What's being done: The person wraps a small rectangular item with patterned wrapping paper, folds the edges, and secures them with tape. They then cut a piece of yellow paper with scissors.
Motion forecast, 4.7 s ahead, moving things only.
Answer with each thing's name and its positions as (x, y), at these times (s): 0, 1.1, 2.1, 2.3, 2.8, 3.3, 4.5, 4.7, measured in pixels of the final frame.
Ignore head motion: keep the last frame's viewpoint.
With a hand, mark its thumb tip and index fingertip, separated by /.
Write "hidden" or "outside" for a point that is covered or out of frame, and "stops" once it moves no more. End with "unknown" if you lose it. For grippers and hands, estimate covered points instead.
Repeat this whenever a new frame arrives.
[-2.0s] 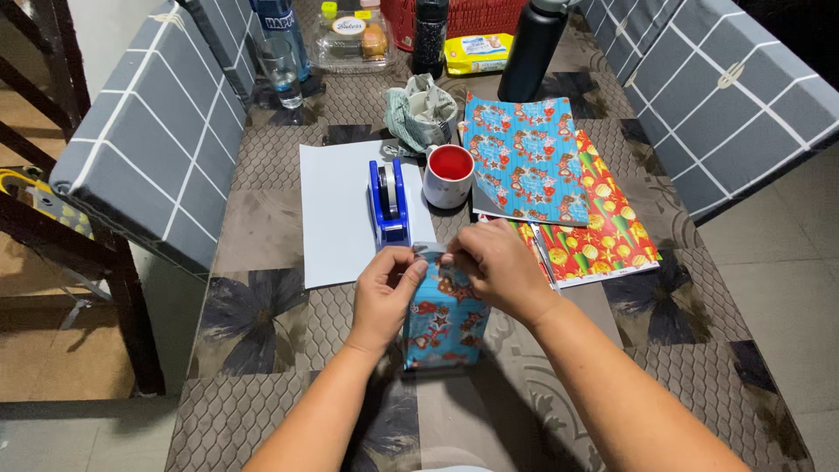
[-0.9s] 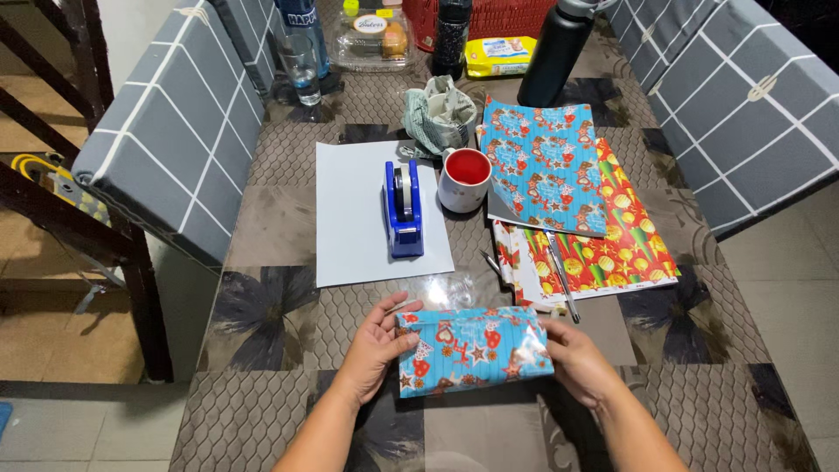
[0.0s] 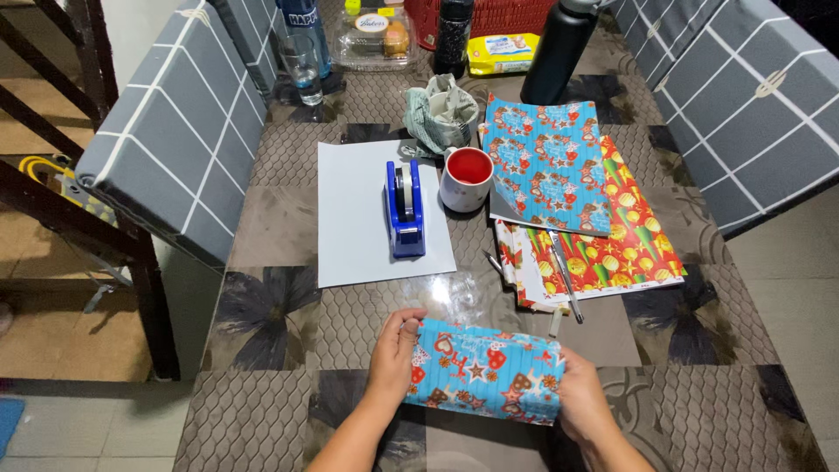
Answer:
small gift wrapped in blue patterned paper: (485, 372) (468, 369) (422, 322) (436, 303) (477, 325) (483, 317) stops
left hand: (415, 320)/(423, 312) (435, 364)/(402, 302) (486, 346)/(497, 281) (495, 327)/(493, 261) (441, 340)/(463, 294) (470, 314)/(469, 296) (471, 331)/(445, 312) (460, 316)/(452, 310)
right hand: (532, 368)/(524, 349) (509, 376)/(495, 362) (479, 349)/(479, 335) (496, 333)/(496, 312) (494, 308)/(490, 304) (509, 308)/(487, 296) (528, 308)/(540, 294) (529, 307)/(537, 300)

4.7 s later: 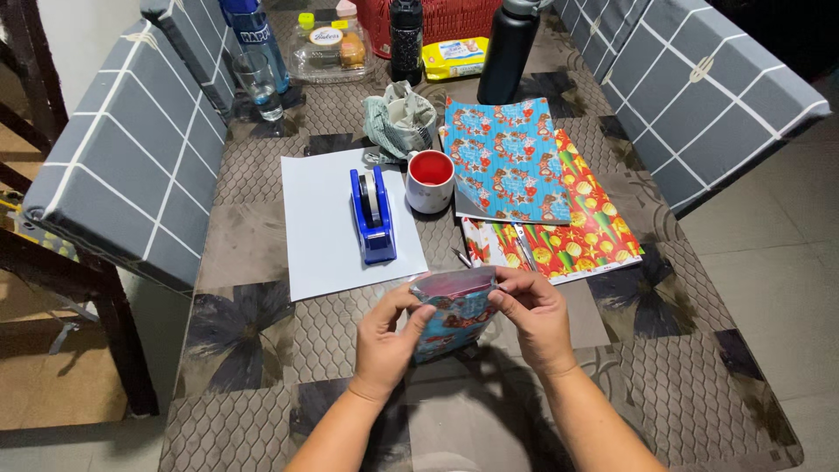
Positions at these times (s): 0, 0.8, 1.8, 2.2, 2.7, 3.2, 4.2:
small gift wrapped in blue patterned paper: (454, 315) (454, 337) (463, 309) (470, 315) (470, 317) (468, 311) (460, 280)
left hand: (430, 313)/(423, 309) (421, 296)/(417, 302) (455, 320)/(450, 304) (465, 313)/(461, 295) (456, 304)/(448, 302) (458, 294)/(439, 288) (432, 254)/(428, 260)
right hand: (496, 299)/(504, 291) (500, 289)/(509, 289) (508, 299)/(491, 288) (489, 307)/(484, 290) (486, 302)/(490, 303) (485, 298)/(494, 307) (497, 271)/(488, 256)

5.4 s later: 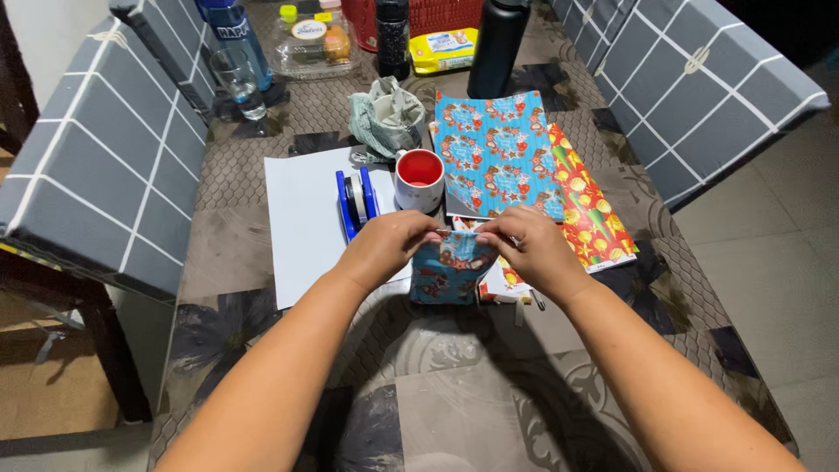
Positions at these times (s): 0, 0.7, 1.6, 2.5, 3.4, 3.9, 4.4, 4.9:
small gift wrapped in blue patterned paper: (447, 267) (449, 273) (399, 324) (409, 352) (419, 374) (423, 404) (436, 340) (426, 343)
left hand: (437, 240)/(437, 230) (424, 242)/(420, 239) (345, 354)/(347, 338) (373, 376)/(379, 338) (397, 360)/(402, 345) (387, 361)/(394, 358) (399, 322)/(396, 313) (399, 419)/(401, 408)
right hand: (478, 242)/(483, 233) (485, 249)/(487, 251) (362, 414)/(358, 389) (448, 350)/(428, 322) (457, 348)/(449, 336) (460, 347)/(457, 334) (467, 302)/(478, 289) (463, 414)/(449, 393)

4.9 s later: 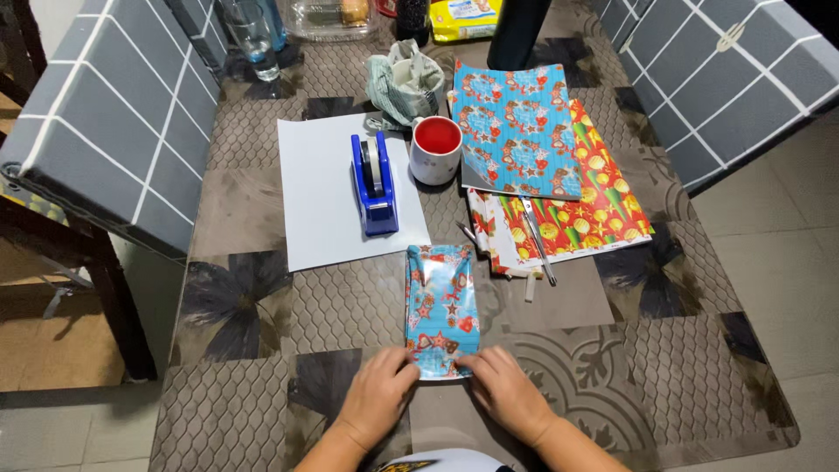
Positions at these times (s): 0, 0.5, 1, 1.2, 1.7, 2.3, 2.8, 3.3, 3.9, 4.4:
small gift wrapped in blue patterned paper: (440, 311) (443, 308) (440, 313) (440, 312) (439, 310) (436, 301) (436, 285) (449, 278) (456, 266) (460, 242)
left hand: (410, 382)/(413, 371) (415, 364)/(408, 356) (411, 369)/(401, 365) (409, 374)/(419, 367) (415, 374)/(421, 364) (405, 369)/(409, 359) (405, 351)/(409, 337) (421, 312)/(425, 293) (426, 291)/(428, 267) (424, 252)/(427, 232)
right hand: (473, 382)/(460, 360) (469, 361)/(477, 353) (469, 362)/(476, 354) (476, 374)/(468, 357) (469, 389)/(472, 361) (468, 359)/(470, 347) (438, 358)/(423, 329) (458, 316)/(451, 301) (492, 291)/(490, 271) (496, 245)/(496, 230)

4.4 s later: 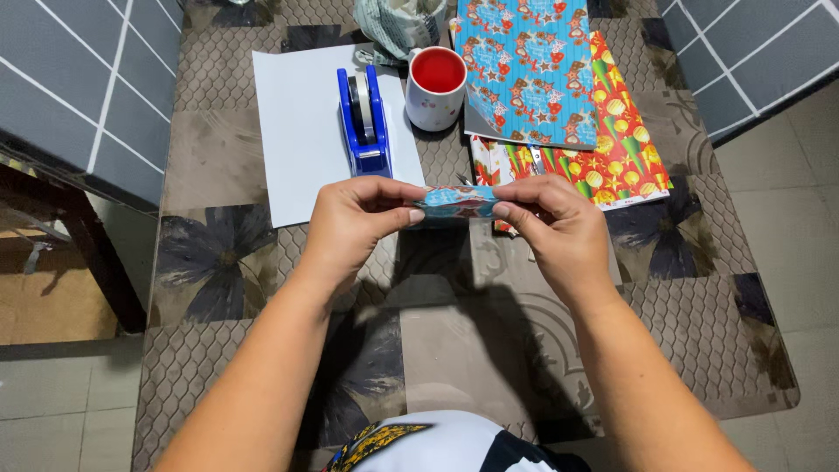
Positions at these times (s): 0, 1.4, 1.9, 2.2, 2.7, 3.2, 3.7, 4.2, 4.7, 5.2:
small gift wrapped in blue patterned paper: (458, 206) (453, 199) (447, 208) (454, 216) (469, 225) (466, 230) (464, 226) (467, 230) stops
left hand: (416, 217)/(419, 194) (419, 172)/(408, 175) (415, 176)/(403, 178) (417, 181)/(403, 174) (443, 214)/(447, 198) (433, 230)/(447, 217) (439, 236)/(460, 219) (441, 233)/(446, 230) (466, 255)/(463, 226) (456, 248)/(467, 220)
right hand: (499, 209)/(499, 192) (509, 171)/(514, 168) (503, 182)/(510, 179) (507, 184)/(522, 181) (528, 204)/(510, 196) (514, 209)/(505, 195) (512, 223)/(503, 213) (508, 243)/(506, 212) (508, 242)/(509, 221) (484, 231)/(485, 223)

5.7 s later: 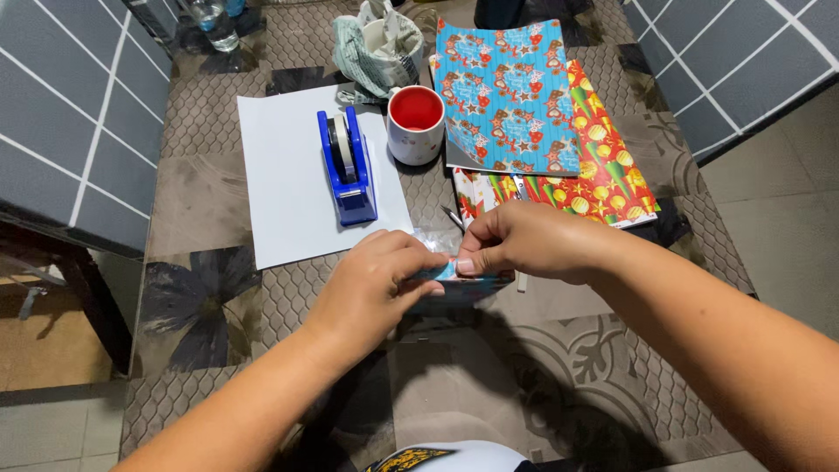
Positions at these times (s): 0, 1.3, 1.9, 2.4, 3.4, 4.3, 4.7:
small gift wrapped in blue patterned paper: (456, 279) (437, 284) (434, 290) (433, 283) (424, 280) stops
left hand: (439, 294)/(444, 262) (416, 358)/(418, 353) (421, 359)/(409, 360) (421, 351)/(400, 355) (408, 344)/(394, 345) (432, 339)/(397, 340) (414, 340)/(393, 344)
right hand: (461, 271)/(470, 275) (460, 356)/(455, 343) (446, 357)/(460, 355) (446, 347)/(467, 348) (457, 338)/(479, 319) (464, 329)/(476, 323) (468, 324)/(474, 319)

